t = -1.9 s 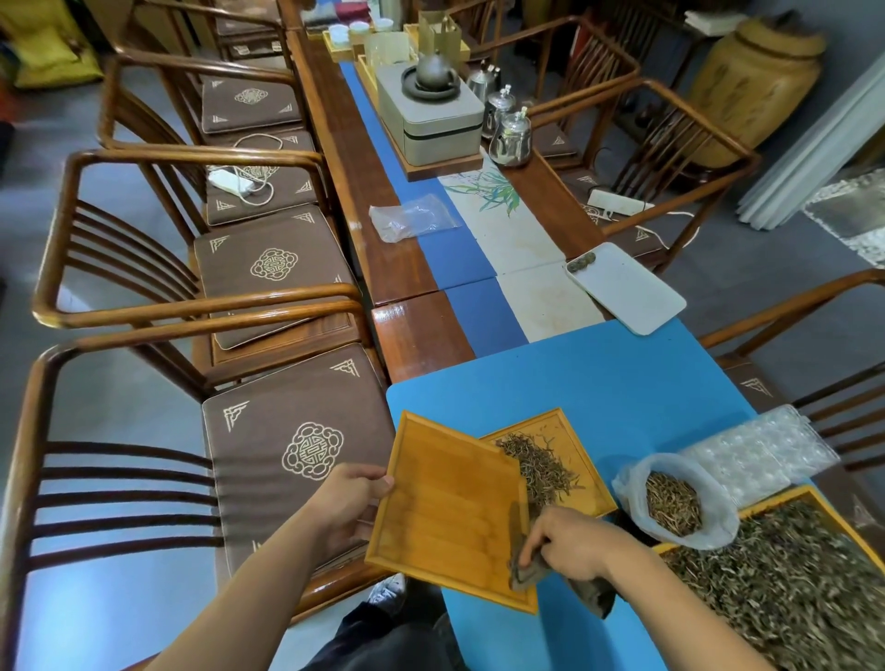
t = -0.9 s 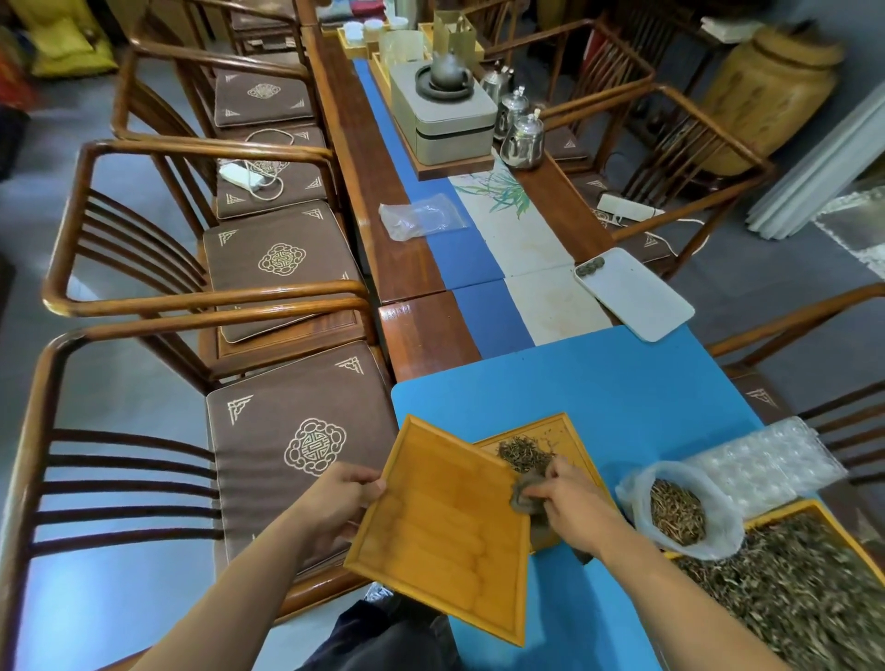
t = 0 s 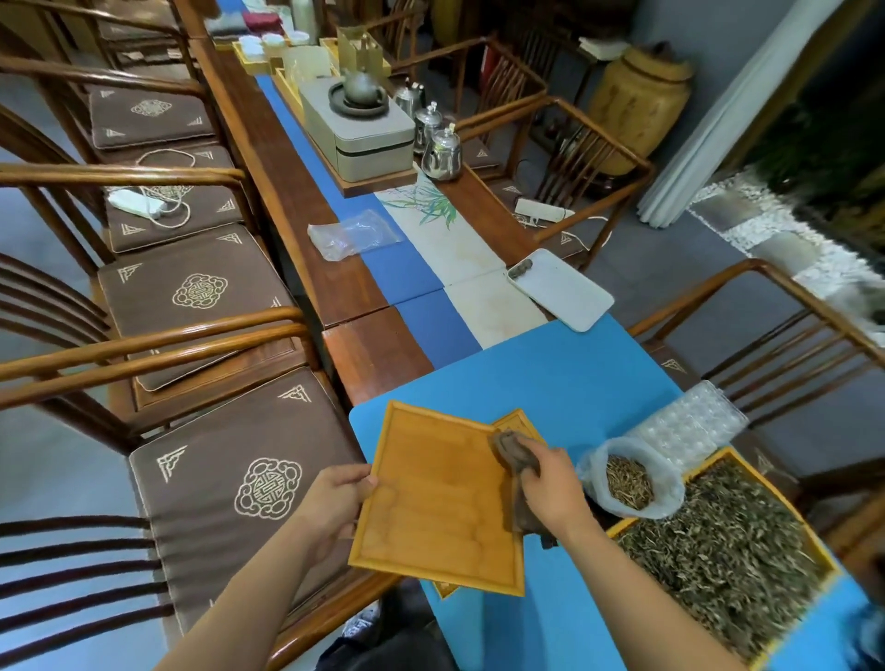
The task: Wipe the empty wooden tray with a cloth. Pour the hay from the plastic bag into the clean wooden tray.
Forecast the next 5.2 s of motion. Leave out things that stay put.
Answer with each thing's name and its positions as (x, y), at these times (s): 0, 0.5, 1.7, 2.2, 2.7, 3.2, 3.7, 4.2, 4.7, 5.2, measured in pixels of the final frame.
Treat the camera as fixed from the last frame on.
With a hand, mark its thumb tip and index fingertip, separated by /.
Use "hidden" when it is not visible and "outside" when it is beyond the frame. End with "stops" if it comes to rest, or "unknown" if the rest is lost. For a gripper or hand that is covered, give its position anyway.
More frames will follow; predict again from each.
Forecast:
square wooden tray: (442, 498) (531, 520) (567, 653) outside stops
grey-brown cloth: (523, 477) (634, 596) outside outside stops
translucent plastic bag: (632, 479) (632, 479) (632, 479) (632, 479) (632, 479) (632, 479) (632, 479) (639, 477) (658, 500) outside
bunch of brown hay: (629, 481) (629, 481) (629, 481) (629, 481) (629, 481) (629, 481) (629, 481) (633, 477) (654, 503) outside
left hand: (374, 479)/(393, 479) (473, 474)/(484, 477) (525, 587)/(538, 598) (534, 606)/(543, 613) (521, 598)/(534, 615) (529, 599)/(520, 594) (568, 512)/(559, 470) (635, 492)/(646, 458) (644, 518)/(658, 473) (585, 661)/(595, 654)
right hand: (531, 472)/(516, 437) (648, 591)/(665, 556) outside outside outside outside (668, 642)/(672, 626) (631, 499)/(660, 474) (660, 518)/(688, 502) outside

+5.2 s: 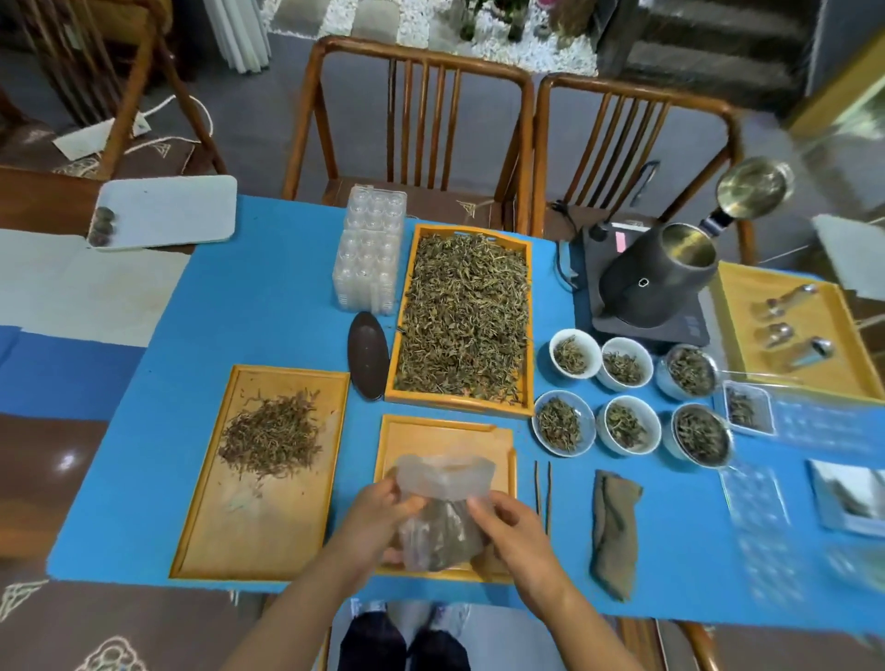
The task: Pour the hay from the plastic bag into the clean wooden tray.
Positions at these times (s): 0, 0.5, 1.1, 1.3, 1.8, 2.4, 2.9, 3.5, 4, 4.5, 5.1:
translucent plastic bag: (442, 512) (453, 523) (446, 502) (447, 497) (445, 492) (453, 498) (450, 487) (436, 451) (375, 361) (365, 316) (354, 333)
bunch of brown hay: (442, 533) (457, 547) (452, 524) (451, 514) (447, 507) (448, 533) (433, 528) (435, 502) stops
left hand: (425, 498)/(430, 483) (442, 494)/(446, 517) (434, 484)/(433, 503) (431, 476)/(429, 521) (426, 461)/(424, 516) (424, 463)/(423, 522) (425, 462)/(426, 504) (410, 441)/(413, 463) (339, 374)/(347, 363) (341, 329)/(338, 314) (303, 333)/(304, 322)
right hand: (462, 504)/(461, 509) (475, 504)/(464, 535) (467, 473)/(459, 507) (465, 469)/(460, 513) (470, 455)/(465, 494) (476, 459)/(464, 501) (465, 450)/(458, 485) (463, 431)/(462, 457) (403, 384)/(402, 366) (380, 349)/(385, 325) (393, 358)/(413, 344)

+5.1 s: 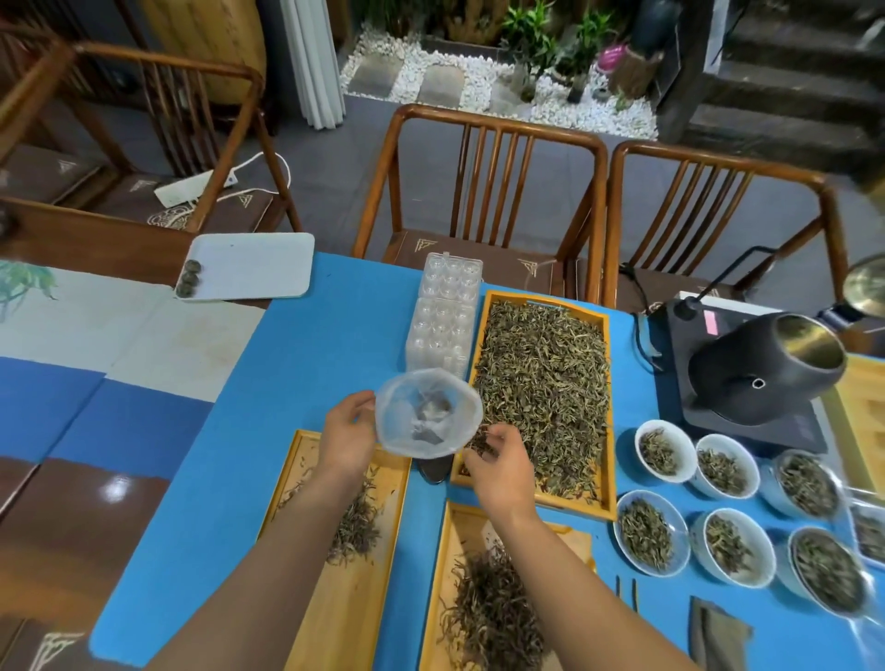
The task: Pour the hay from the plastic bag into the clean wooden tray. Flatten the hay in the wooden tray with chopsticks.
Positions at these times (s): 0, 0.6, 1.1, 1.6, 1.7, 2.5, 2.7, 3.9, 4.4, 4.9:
square wooden tray: (512, 605) (512, 605) (512, 605) (512, 605) (507, 604) (498, 603) (503, 598) (531, 610) (532, 621) (539, 628)
translucent plastic bag: (427, 414) (420, 437) stops
bunch of brown hay: (495, 611) (495, 611) (495, 611) (495, 611) (495, 611) (489, 604) (493, 594) (526, 601) (529, 609) (534, 617)
wooden chopsticks (tongs): (626, 598) (626, 598) (626, 598) (623, 639) (623, 638) (590, 606) (608, 582) (607, 608) (602, 607) (592, 619)
left hand: (374, 408)/(374, 395) (347, 452)/(344, 438) (410, 578)/(414, 568) (444, 611)/(428, 597) (436, 615)/(425, 599) (426, 629)/(424, 615) (422, 632)/(431, 598) (449, 659)/(459, 620) outside/(455, 634) outside/(459, 644)
right hand: (466, 445)/(487, 428) (539, 510)/(554, 490) (630, 614)/(639, 595) outside/(642, 655) outside/(638, 665) (606, 658)/(610, 636) (628, 644)/(629, 622) outside/(640, 629) outside/(635, 627) outside/(622, 637)

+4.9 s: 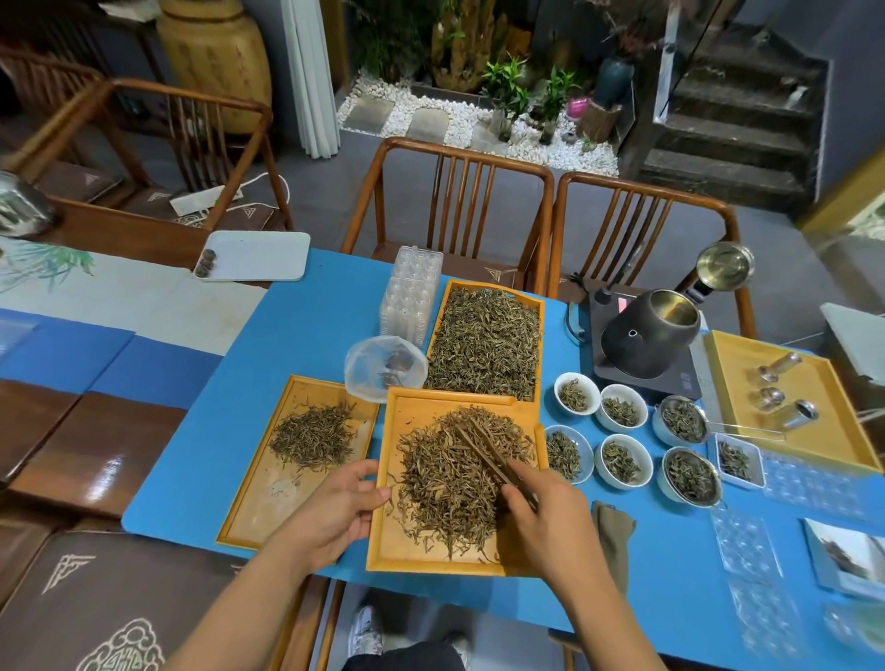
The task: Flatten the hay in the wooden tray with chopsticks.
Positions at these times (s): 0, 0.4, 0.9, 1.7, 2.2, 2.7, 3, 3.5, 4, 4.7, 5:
square wooden tray: (460, 479) (465, 477) (471, 481) (464, 482) (462, 485) (464, 484) (462, 483) (468, 474) (467, 477) (464, 464) (462, 456)
bunch of brown hay: (459, 477) (463, 472) (465, 475) (458, 473) (456, 477) (459, 475) (458, 472) (461, 463) (461, 465) (460, 457) (457, 448)
wooden chopsticks (tongs): (492, 461) (494, 468) (477, 470) (488, 467) (491, 472) (477, 454) (469, 456) (521, 445) (533, 450) (451, 497) (443, 511)
left hand: (392, 497)/(402, 478) (396, 494)/(404, 476) (400, 498)/(408, 475) (392, 499)/(400, 474) (393, 499)/(401, 476) (394, 496)/(403, 472) (392, 495)/(401, 470) (392, 487)/(404, 464) (391, 489)/(401, 464) (392, 482)/(402, 461) (390, 474)/(402, 453)
right hand: (507, 483)/(504, 457) (511, 497)/(500, 468) (497, 492)/(483, 470) (506, 489)/(494, 478) (510, 503)/(500, 477) (492, 482)/(486, 453) (485, 481)/(476, 453) (539, 476)/(530, 448) (547, 480)/(541, 452) (480, 516)/(461, 483) (469, 537)/(451, 502)

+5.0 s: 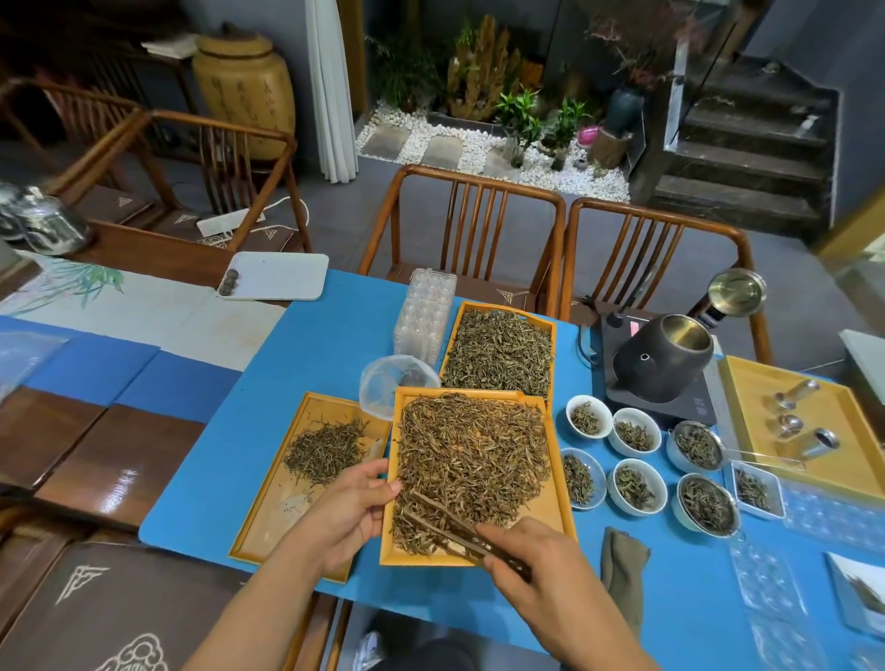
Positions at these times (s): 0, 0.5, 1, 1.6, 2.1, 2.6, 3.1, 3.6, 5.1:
square wooden tray: (474, 476) (465, 461) (456, 454) (456, 464) (463, 466) (464, 466) (466, 466) (465, 465) (469, 472)
bunch of brown hay: (469, 468) (458, 459) (448, 451) (452, 462) (458, 463) (460, 463) (464, 464) (462, 464) (467, 472)
wooden chopsticks (tongs): (456, 530) (513, 512) (537, 506) (531, 472) (490, 475) (513, 463) (505, 452) (501, 470) (549, 455)
left hand: (403, 492)/(415, 471) (394, 482)/(405, 463) (380, 476)/(393, 457) (383, 485)/(394, 466) (389, 482)/(400, 463) stops
right hand: (481, 557)/(463, 521) (529, 541)/(514, 508) (555, 543)/(542, 509) (544, 500)/(529, 477) (511, 501)/(500, 466) (532, 491)/(519, 464) (525, 482)/(515, 448) (525, 494)/(516, 462) (565, 481)/(555, 457)

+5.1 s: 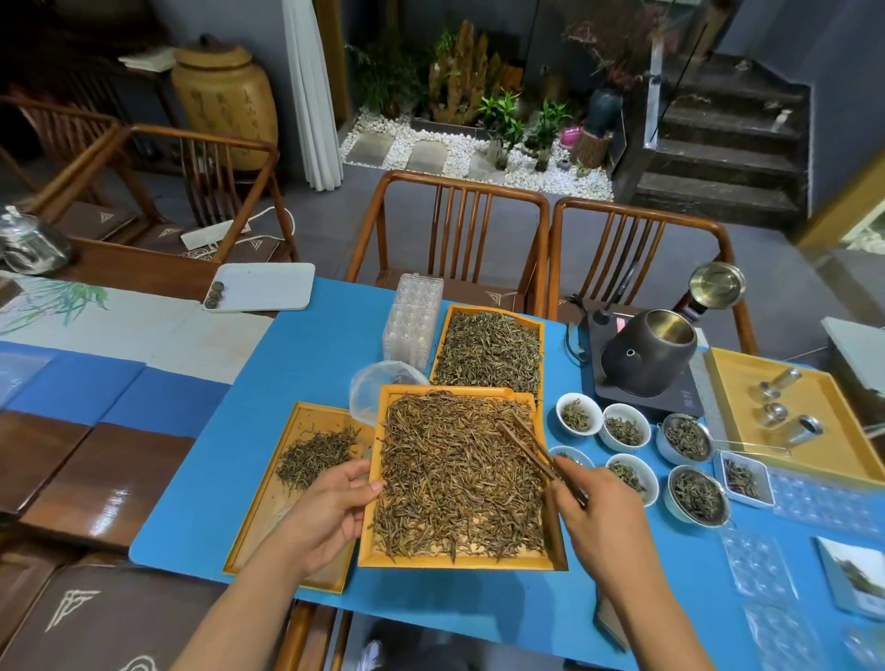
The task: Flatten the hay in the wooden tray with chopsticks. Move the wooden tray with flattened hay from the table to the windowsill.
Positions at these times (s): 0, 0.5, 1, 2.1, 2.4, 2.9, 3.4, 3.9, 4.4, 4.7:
square wooden tray: (460, 475) (447, 475) (440, 491) (409, 482) (368, 449) (243, 421) (59, 531) outside hidden hidden
bunch of brown hay: (458, 475) (446, 473) (437, 489) (408, 481) (367, 450) (241, 421) (55, 532) outside hidden hidden
wooden chopsticks (tongs): (536, 454) (575, 456) (550, 493) (527, 554) (527, 554) hidden hidden hidden hidden hidden
left hand: (384, 493)/(396, 469) (374, 497)/(385, 474) (373, 514)/(381, 495) (344, 507)/(354, 494) (296, 482)/(309, 463) (156, 470)/(178, 447) outside unknown
right hand: (554, 479)/(544, 456) (590, 498)/(582, 468) (564, 525)/(561, 506) (519, 486)/(510, 490) (451, 446)/(435, 435) (336, 399)/(323, 389) (179, 442)/(154, 438) outside unknown

